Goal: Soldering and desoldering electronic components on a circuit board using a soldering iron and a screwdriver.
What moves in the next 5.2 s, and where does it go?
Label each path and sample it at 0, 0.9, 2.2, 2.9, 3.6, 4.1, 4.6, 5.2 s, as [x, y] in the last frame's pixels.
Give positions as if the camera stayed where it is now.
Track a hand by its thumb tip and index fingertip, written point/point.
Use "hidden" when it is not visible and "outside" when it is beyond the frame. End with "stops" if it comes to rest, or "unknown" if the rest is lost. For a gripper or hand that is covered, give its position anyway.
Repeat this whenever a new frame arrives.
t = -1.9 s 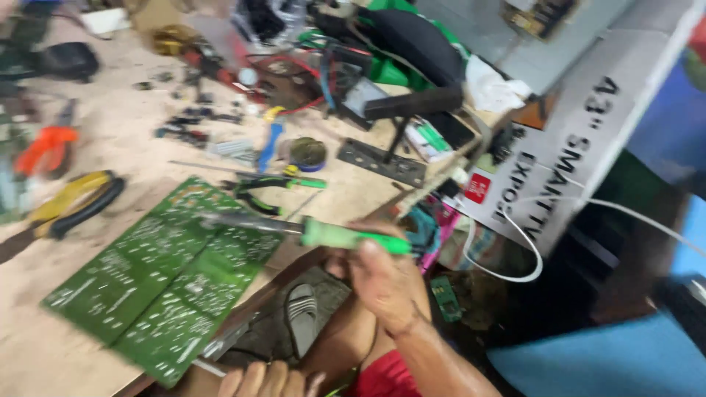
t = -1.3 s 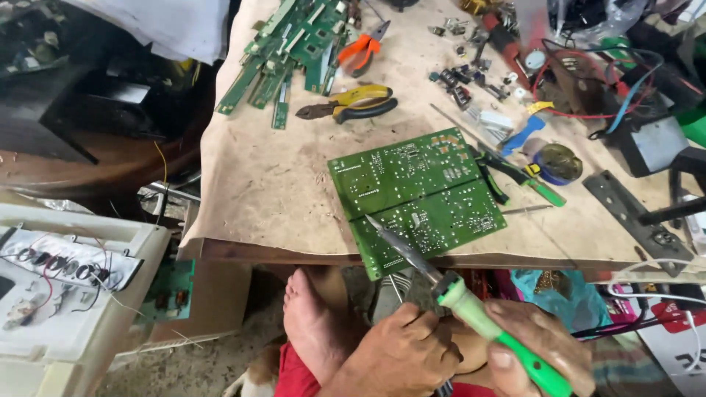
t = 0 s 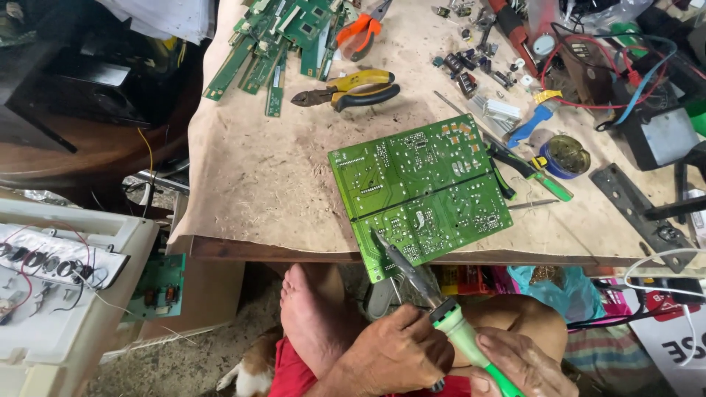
green-handled soldering iron: [448, 318] [439, 316] [443, 296] [446, 293] [458, 283] [459, 270] [447, 302] [443, 308]
left hand: [440, 331]/[432, 357] [437, 336]/[434, 359] [446, 339]/[439, 354] [446, 338]/[438, 350] [446, 335]/[434, 352] [443, 338]/[431, 353] [447, 349]/[432, 366] [449, 339]/[434, 357]
right hand: [481, 362]/[476, 332] [466, 364]/[467, 331] [480, 335]/[479, 309] [483, 333]/[478, 303] [489, 312]/[502, 301] [511, 283]/[505, 293] [491, 349]/[485, 317] [479, 349]/[469, 330]

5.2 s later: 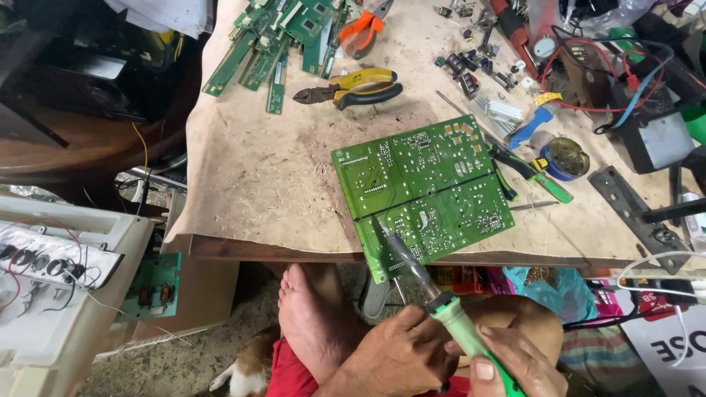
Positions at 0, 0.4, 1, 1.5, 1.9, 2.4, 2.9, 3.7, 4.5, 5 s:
green-handled soldering iron: [445, 309] [432, 307] [700, 263] [618, 197] [609, 257] [444, 313] [441, 301] [445, 289] [448, 282] [442, 290]
left hand: [449, 340]/[434, 358] [440, 345]/[444, 347] [460, 345]/[432, 350] [459, 343]/[430, 347] [464, 339]/[441, 354] [444, 343]/[434, 355] [449, 348]/[443, 353] [452, 338]/[446, 340] [459, 346]/[444, 357] [452, 351]/[440, 362]
right hand: [481, 350]/[470, 331] [446, 342]/[458, 318] outside [616, 223]/[632, 203] [643, 279]/[633, 283] [465, 343]/[470, 324] [462, 333]/[467, 305] [474, 316]/[469, 292] [479, 319]/[472, 283] [467, 324]/[469, 295]

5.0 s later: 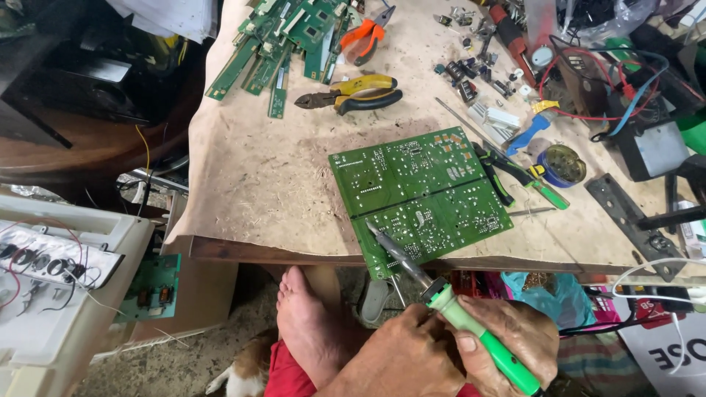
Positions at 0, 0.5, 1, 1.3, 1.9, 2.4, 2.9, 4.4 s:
green-handled soldering iron: [439, 296] [437, 298] [452, 306] [497, 254] [479, 226] [479, 195] [492, 138] [480, 196]
black-handled screwdriver: [403, 302] [403, 303] [405, 304] [401, 302] [398, 301] [389, 312] [422, 286] [422, 279]
large green circuit board: [419, 200] [419, 200] [419, 200] [419, 200] [422, 201] [421, 180] [413, 159] [422, 181]
left hand: [449, 356]/[437, 368] [456, 358]/[450, 357] [454, 353]/[447, 362] [457, 358]/[436, 372] [455, 359]/[437, 373] outside outside/[479, 385] [462, 364]/[458, 359]
right hand: [464, 330]/[466, 301] [460, 333]/[463, 304] [476, 341]/[481, 316] [476, 298]/[493, 271] [464, 247]/[476, 238] [463, 213]/[476, 206] [473, 167]/[487, 152] [479, 220]/[474, 208]

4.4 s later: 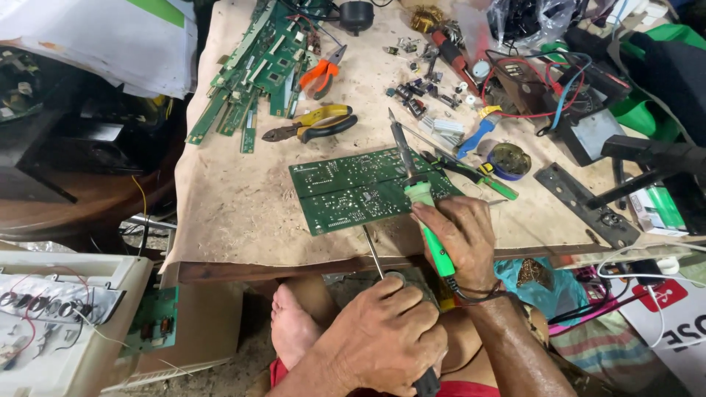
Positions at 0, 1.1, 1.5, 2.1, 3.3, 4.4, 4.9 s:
green-handled soldering iron: [420, 196] [414, 183] [415, 209] [437, 293] [415, 272] [420, 276] [409, 276]
black-handled screwdriver: [382, 276] [374, 236] [372, 258] [374, 276] [382, 281] stops
left hand: [423, 348]/[418, 343] [456, 296]/[428, 298] [449, 326]/[413, 324] [430, 326]/[418, 340] [433, 324]/[428, 330] [431, 323]/[421, 338] [426, 333]/[425, 336]
right hand: [423, 217]/[415, 207] [421, 210]/[412, 192] [423, 230]/[411, 219] [446, 322]/[456, 315] [429, 298]/[435, 276] [440, 302]/[442, 284] [423, 301]/[425, 284]

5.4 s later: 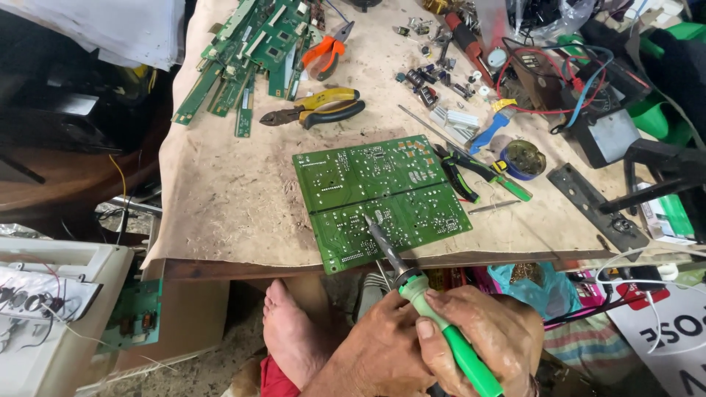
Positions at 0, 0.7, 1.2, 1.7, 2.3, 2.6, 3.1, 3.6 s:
green-handled soldering iron: [414, 287] [421, 284] [425, 287] [424, 288] [420, 292] [430, 288] [419, 290] [419, 288]
left hand: [443, 341]/[438, 340] [429, 349]/[429, 354] [436, 346]/[425, 353] [457, 356]/[436, 350] [444, 352]/[429, 358] [441, 350]/[432, 352] [439, 337]/[432, 355] [437, 343]/[430, 356]
right hand: [426, 314]/[431, 299] [436, 315]/[441, 294] [439, 317]/[444, 295] [435, 317]/[444, 302] [430, 319]/[439, 300] [437, 323]/[445, 301] [428, 325]/[435, 297] [430, 319]/[437, 298]

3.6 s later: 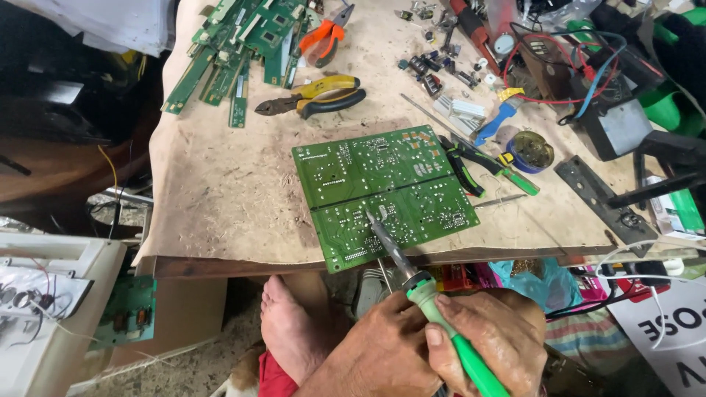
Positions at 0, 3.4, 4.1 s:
green-handled soldering iron: [421, 290] [430, 275] [431, 278]
left hand: [439, 346]/[432, 359] [291, 292]/[442, 297] [453, 358]/[442, 355]
right hand: [432, 323]/[440, 302] [451, 310]/[451, 285] [450, 315]/[450, 288]

